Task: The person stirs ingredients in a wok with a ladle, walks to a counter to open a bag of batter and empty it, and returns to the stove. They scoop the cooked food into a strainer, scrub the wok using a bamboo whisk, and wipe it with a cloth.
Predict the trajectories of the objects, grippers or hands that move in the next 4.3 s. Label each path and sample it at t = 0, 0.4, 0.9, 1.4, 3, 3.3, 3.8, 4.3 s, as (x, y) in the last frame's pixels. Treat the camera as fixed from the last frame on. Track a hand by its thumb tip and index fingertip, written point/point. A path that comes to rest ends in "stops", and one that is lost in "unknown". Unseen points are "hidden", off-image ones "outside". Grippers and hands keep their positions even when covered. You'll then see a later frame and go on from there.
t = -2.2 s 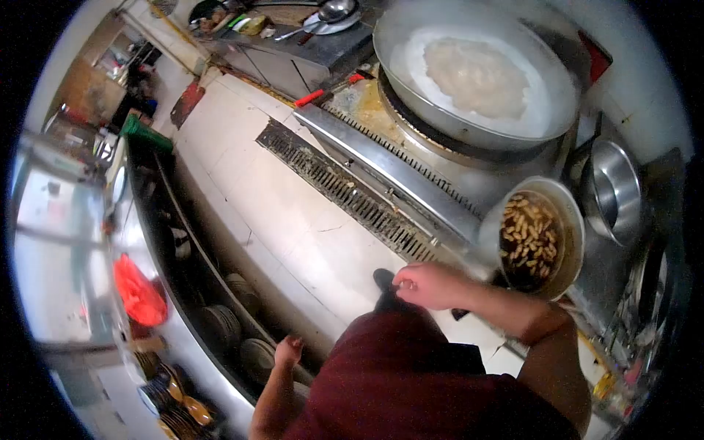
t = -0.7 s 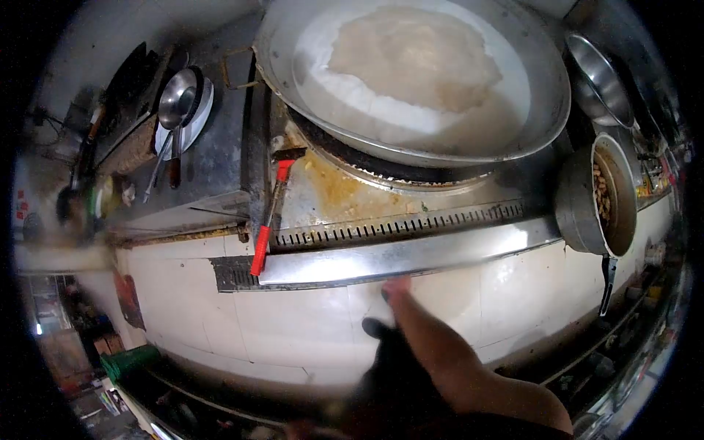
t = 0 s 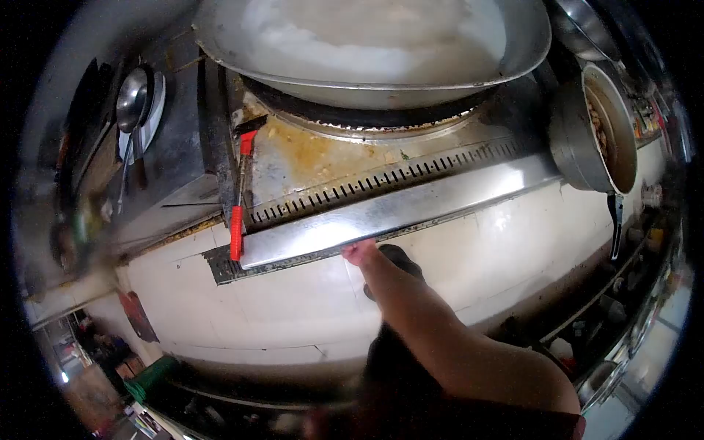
left hand: (322, 405)/(320, 405) (310, 405)/(315, 401) (323, 405)/(322, 403) (306, 391)/(312, 387) (356, 405)/(352, 405) (373, 379)/(363, 373) (547, 296)/(539, 293) (612, 213)/(606, 208)
right hand: (358, 227)/(353, 232) (359, 231)/(351, 230) (360, 224)/(348, 228) (482, 208)/(478, 209) (525, 270)/(520, 279) (557, 296)/(554, 295) (593, 309)/(590, 309) (605, 296)/(604, 295)

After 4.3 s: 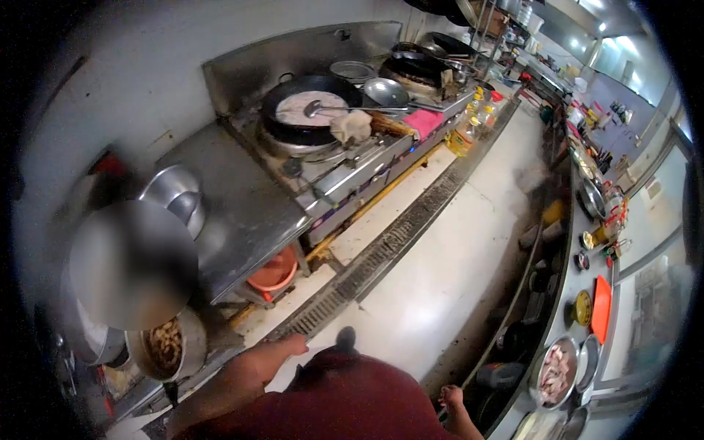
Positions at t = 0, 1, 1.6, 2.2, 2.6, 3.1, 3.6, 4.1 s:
long metal ladle: (348, 108) (348, 108) (348, 108) (348, 108) hidden hidden hidden (350, 75)
left hand: (308, 350)/(301, 347) (367, 226)/(363, 230) (413, 196)/(413, 199) (444, 180)/(443, 181) (446, 190)/(451, 198) (475, 229)/(475, 234) (465, 222)/(468, 229) (447, 219)/(448, 221)
right hand: (443, 390)/(443, 389) (455, 139)/(454, 140) (368, 72)/(368, 74) (348, 72)/(347, 74) (356, 77)/(356, 78) (384, 102)/(386, 105) (373, 102)/(367, 101) (383, 83)/(374, 79)

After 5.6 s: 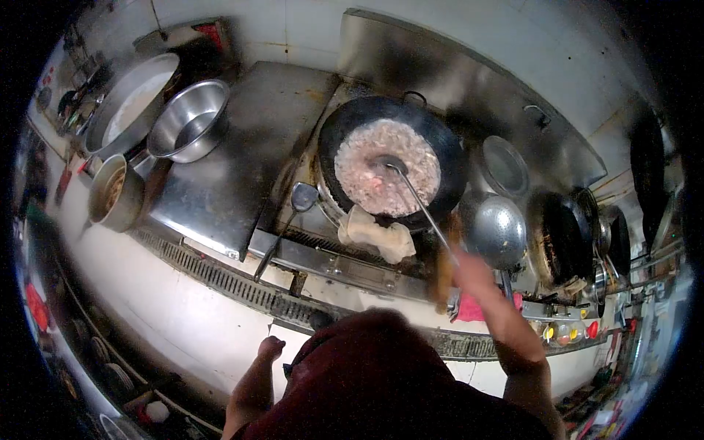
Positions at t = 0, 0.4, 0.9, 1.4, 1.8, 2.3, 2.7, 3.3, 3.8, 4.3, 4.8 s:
long metal ladle: (420, 202) (415, 210) (432, 196) (435, 184) (414, 195) (420, 169) (426, 205) (433, 166) (416, 206) (429, 195) (439, 190)
right hand: (453, 268)/(456, 243) (453, 273)/(451, 244) (446, 264)/(449, 238) (469, 249)/(466, 228) (454, 273)/(452, 240) (455, 239)/(451, 210) (481, 266)/(469, 241) (451, 238)/(456, 213) (454, 237)/(444, 233) (484, 253)/(470, 244) (474, 258)/(470, 231)

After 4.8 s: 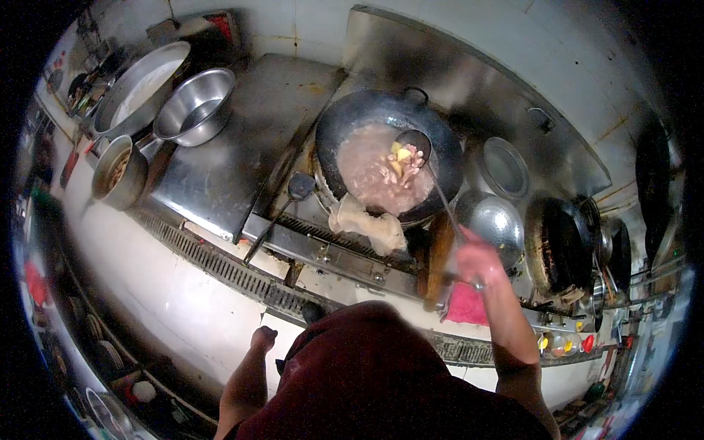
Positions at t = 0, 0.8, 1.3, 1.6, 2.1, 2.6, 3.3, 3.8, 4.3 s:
long metal ladle: (436, 186) (418, 189) (414, 202) (410, 214) (402, 186) hidden hidden hidden hidden
left hand: (276, 334)/(271, 336) (274, 334)/(274, 334) (274, 333)/(273, 334) (277, 331)/(276, 332) (308, 320)/(306, 318) (453, 362)/(448, 361) (570, 373)/(568, 370) (571, 375)/(570, 371) (605, 375)/(604, 373)
right hand: (462, 252)/(461, 225) (443, 265)/(445, 232) (445, 270)/(445, 239) (440, 287)/(448, 260) (429, 419)/(428, 421) outside outside (556, 431)/(553, 433) (564, 421)/(563, 420)

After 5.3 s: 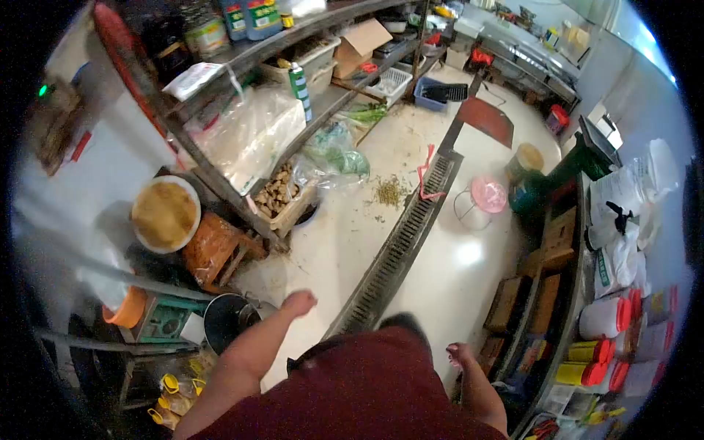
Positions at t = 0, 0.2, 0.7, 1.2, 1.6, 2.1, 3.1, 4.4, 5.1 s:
clear plastic bag of white powder: hidden (297, 5) (297, 5) (303, 1) (292, 16) (291, 6) outside (426, 146) (348, 436)
left hand: (314, 302)/(310, 301) (333, 222)/(329, 225) (342, 85)/(335, 87) outside outside outside outside (492, 134)/(459, 142) outside
right hand: (447, 352)/(447, 352) (464, 311)/(462, 314) (422, 89)/(421, 91) outside outside outside outside (432, 90)/(413, 89) outside

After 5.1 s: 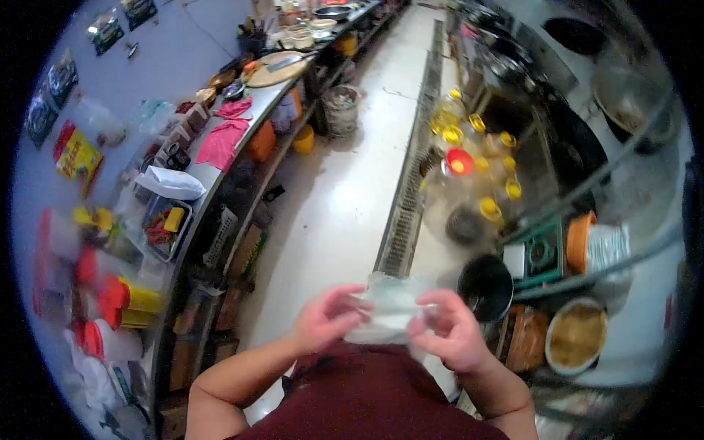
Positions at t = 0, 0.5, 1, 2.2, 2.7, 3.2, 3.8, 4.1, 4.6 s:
clear plastic bag of white powder: (389, 310) (392, 92) (388, 23) (280, 3) (281, 11) (285, 15) stops
left hand: (357, 324)/(360, 286) (363, 124)/(367, 127) (376, 45)/(382, 50) unknown
right hand: (416, 341)/(417, 305) (411, 45)/(418, 38) outside outside (270, 5)/(270, 5) (270, 12)/(272, 10) stops

